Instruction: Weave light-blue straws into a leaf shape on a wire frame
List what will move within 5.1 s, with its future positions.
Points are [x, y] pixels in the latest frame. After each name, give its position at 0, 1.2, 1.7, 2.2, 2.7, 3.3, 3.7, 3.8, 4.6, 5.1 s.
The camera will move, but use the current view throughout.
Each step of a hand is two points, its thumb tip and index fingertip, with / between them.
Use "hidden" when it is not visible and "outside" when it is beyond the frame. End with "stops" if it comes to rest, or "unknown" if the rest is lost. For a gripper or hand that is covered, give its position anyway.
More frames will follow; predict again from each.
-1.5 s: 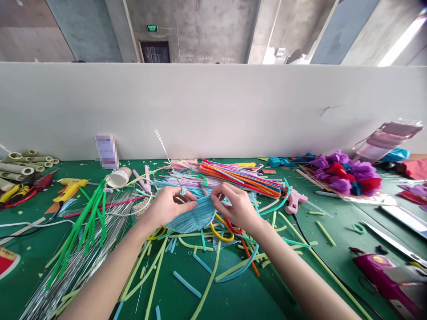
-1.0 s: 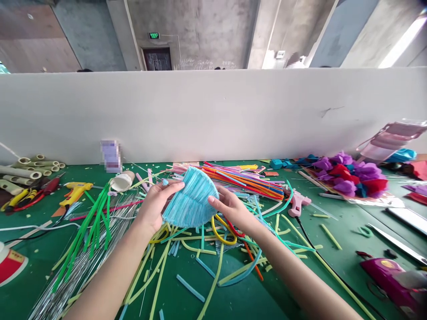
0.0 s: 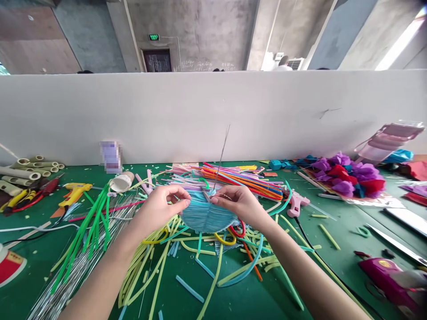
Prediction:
light-blue woven leaf on a wire frame: [206, 212] [204, 214] [205, 219] [206, 223] [208, 222] [194, 221] [178, 263] [173, 269] [189, 201] [194, 183]
left hand: [193, 201]/[190, 203] [194, 199]/[193, 200] [190, 197]/[195, 200] [188, 199]/[191, 203] [192, 199]/[201, 201] [191, 194]/[191, 193] [192, 228]/[199, 209] [192, 236]/[201, 208] [170, 175]/[176, 179] [191, 190]/[184, 175]
right hand: [211, 200]/[213, 201] [204, 207]/[206, 206] [207, 203]/[209, 203] [208, 205]/[212, 202] [209, 203]/[214, 201] [216, 212]/[205, 199] [211, 209]/[203, 213] [208, 203]/[201, 210] [222, 184]/[220, 184] [214, 189]/[215, 195]

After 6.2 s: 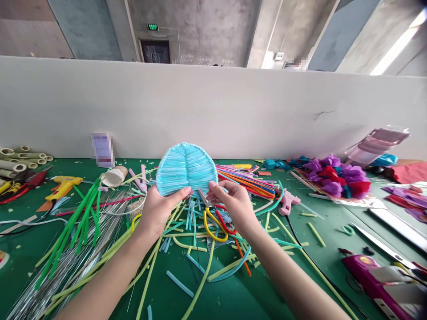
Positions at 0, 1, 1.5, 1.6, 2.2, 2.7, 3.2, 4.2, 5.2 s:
light-blue woven leaf on a wire frame: [186, 170] [185, 165] [188, 154] [182, 161] [174, 159] [181, 163] [178, 160] [183, 160] [182, 161]
left hand: [191, 188]/[184, 179] [190, 187]/[184, 180] [190, 185]/[186, 173] [190, 184]/[185, 173] [184, 180]/[178, 176] [189, 184]/[184, 179] [187, 183]/[184, 176] [191, 186]/[188, 186] [189, 183]/[186, 183]

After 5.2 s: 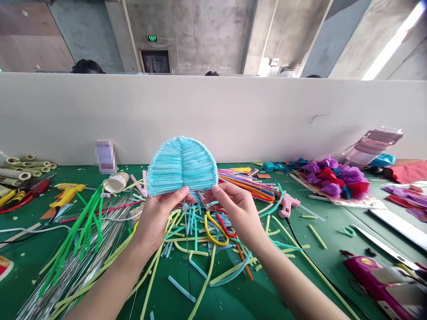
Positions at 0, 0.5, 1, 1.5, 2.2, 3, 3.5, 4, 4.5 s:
light-blue woven leaf on a wire frame: [182, 167] [189, 170] [181, 164] [182, 167] [189, 171] [186, 172] [200, 181] [196, 181] [181, 173]
left hand: [189, 188]/[186, 188] [193, 191]/[190, 188] [187, 187]/[186, 189] [188, 189]/[186, 190] [197, 191]/[194, 189] [189, 188]/[188, 189] [200, 201]/[200, 199] [195, 196]/[194, 196] [180, 182]/[179, 182]
right hand: [213, 186]/[206, 196] [208, 190]/[200, 194] [211, 186]/[207, 195] [211, 187]/[205, 196] [210, 195]/[209, 196] [208, 199]/[207, 198] [201, 207]/[209, 210] [198, 208]/[204, 212] [204, 203]/[208, 202]

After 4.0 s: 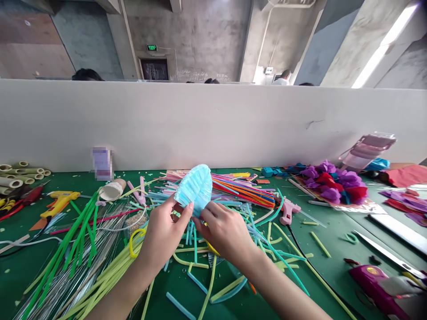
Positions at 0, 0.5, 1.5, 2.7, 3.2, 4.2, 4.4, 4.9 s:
light-blue woven leaf on a wire frame: [195, 188] [180, 180] [184, 177] [185, 174] [184, 174] [182, 171] stops
left hand: [194, 204]/[193, 204] [179, 190]/[178, 189] [185, 191]/[181, 190] [191, 195]/[184, 193] [188, 194]/[184, 195] [187, 194]/[183, 192] [185, 193]/[178, 192] [187, 194]/[181, 193]
right hand: [198, 217]/[204, 221] [204, 211]/[207, 210] [202, 202]/[198, 211] [222, 201]/[218, 204] [209, 194]/[205, 202] [210, 194]/[205, 200] [212, 192]/[208, 200] [211, 193]/[208, 198]

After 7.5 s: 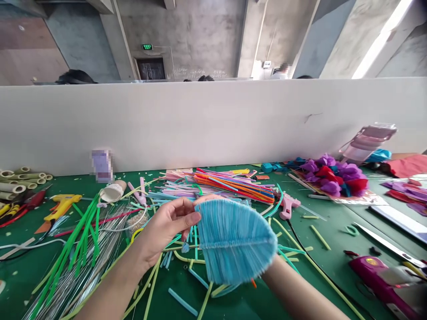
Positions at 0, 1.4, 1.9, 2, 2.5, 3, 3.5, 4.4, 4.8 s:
light-blue woven leaf on a wire frame: [234, 241] [199, 240] [198, 237] [199, 237] [198, 237] [196, 236] [206, 214] [184, 221] [186, 224]
left hand: [202, 213]/[195, 216] [197, 221]/[196, 228] [197, 217]/[198, 223] [197, 217]/[200, 220] [194, 216]/[194, 219] [194, 217]/[194, 222] [172, 212]/[180, 213] [164, 231]/[168, 223] [165, 231]/[170, 229]

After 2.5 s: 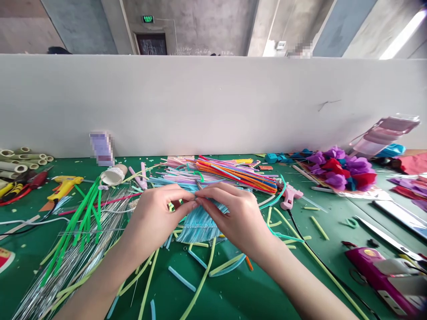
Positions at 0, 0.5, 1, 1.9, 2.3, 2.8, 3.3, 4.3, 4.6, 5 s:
light-blue woven leaf on a wire frame: [200, 222] [198, 222] [210, 201] [185, 207] [187, 209] [187, 210] [188, 210] [177, 214] [169, 204] [158, 203]
scissors with red and yellow handles: [213, 213] [213, 213] [213, 213] [213, 213] [213, 213] [213, 213] [213, 213] [207, 208] [215, 202] [225, 216]
left hand: [196, 202]/[196, 205] [196, 203]/[196, 208] [174, 197]/[182, 198] [165, 215]/[169, 208] [166, 215]/[171, 214] [176, 224]/[178, 222] [173, 220]/[174, 230] [168, 227]/[171, 210] [165, 224]/[167, 206] [153, 217]/[163, 203]
right hand: [203, 198]/[195, 198] [200, 201]/[197, 204] [226, 177]/[223, 180] [214, 211]/[207, 222] [213, 214]/[211, 226] [214, 213]/[213, 226] [214, 213]/[214, 225] [217, 222]/[216, 207] [221, 217]/[229, 198] [217, 222]/[223, 210]

